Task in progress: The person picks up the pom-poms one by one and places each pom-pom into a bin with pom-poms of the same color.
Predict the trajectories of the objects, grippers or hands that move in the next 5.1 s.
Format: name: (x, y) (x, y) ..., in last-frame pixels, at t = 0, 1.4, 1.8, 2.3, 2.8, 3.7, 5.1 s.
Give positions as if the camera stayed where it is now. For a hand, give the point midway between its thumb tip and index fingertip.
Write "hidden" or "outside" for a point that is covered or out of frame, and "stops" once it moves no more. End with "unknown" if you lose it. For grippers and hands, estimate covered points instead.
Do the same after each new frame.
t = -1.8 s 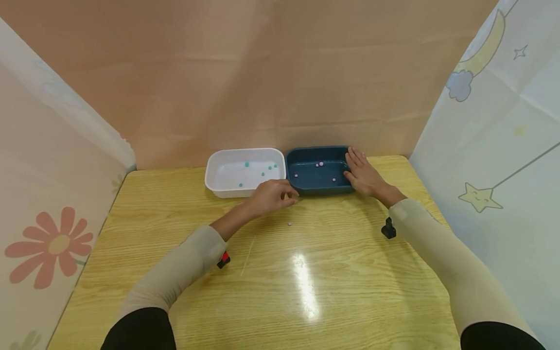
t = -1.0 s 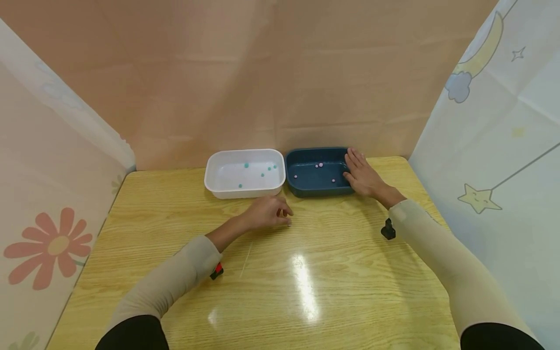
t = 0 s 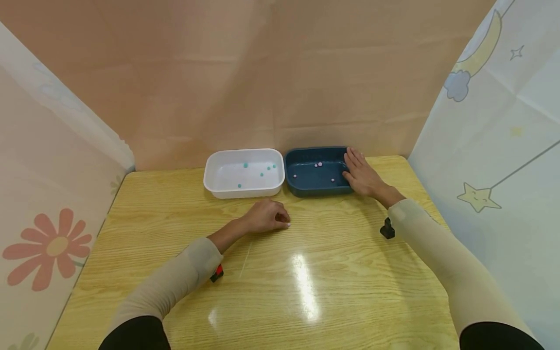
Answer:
small pink pom-pom: (289, 225) (291, 216) (293, 207) (294, 194) (296, 180) (297, 165) (306, 166)
left hand: (293, 227) (295, 218) (298, 210) (299, 195) (302, 182) (302, 166) (294, 162)

